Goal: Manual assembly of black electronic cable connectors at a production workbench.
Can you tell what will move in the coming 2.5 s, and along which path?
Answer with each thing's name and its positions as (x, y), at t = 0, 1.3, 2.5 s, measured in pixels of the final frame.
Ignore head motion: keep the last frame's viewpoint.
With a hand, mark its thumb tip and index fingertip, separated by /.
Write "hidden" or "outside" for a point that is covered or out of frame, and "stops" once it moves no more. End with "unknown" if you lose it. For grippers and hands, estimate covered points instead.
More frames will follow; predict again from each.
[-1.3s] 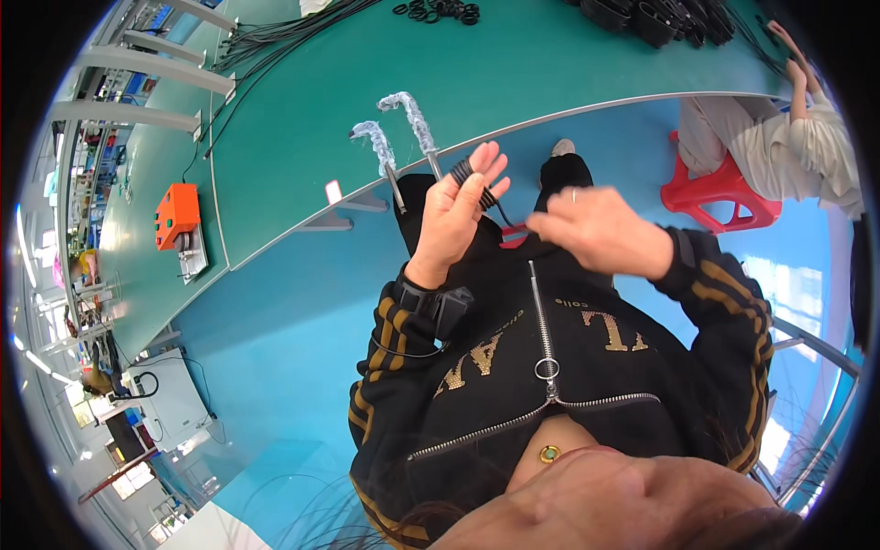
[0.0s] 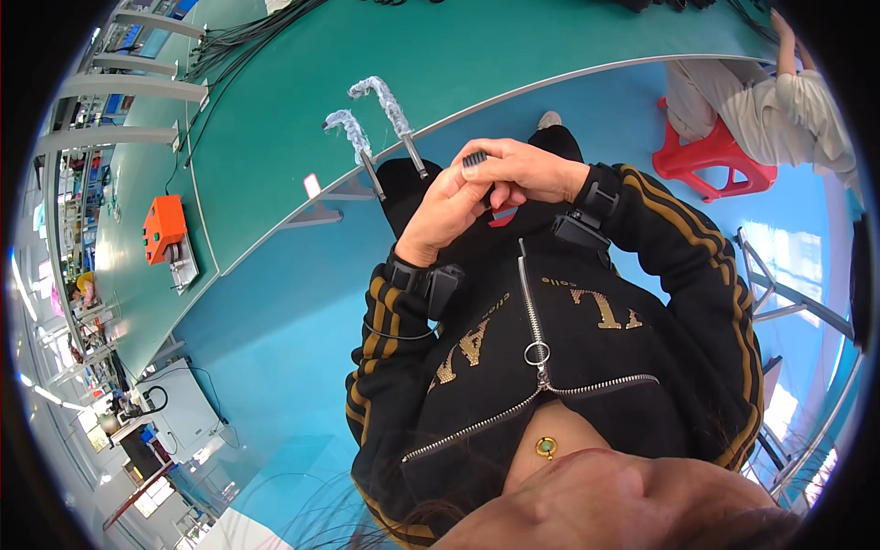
coiled black cable: (477, 162) (485, 169) (496, 164)
left hand: (493, 176)/(511, 178) (502, 184)/(510, 196) (499, 191)/(505, 177)
right hand: (465, 165)/(458, 173) (498, 151)/(478, 137) (467, 135)/(461, 151)

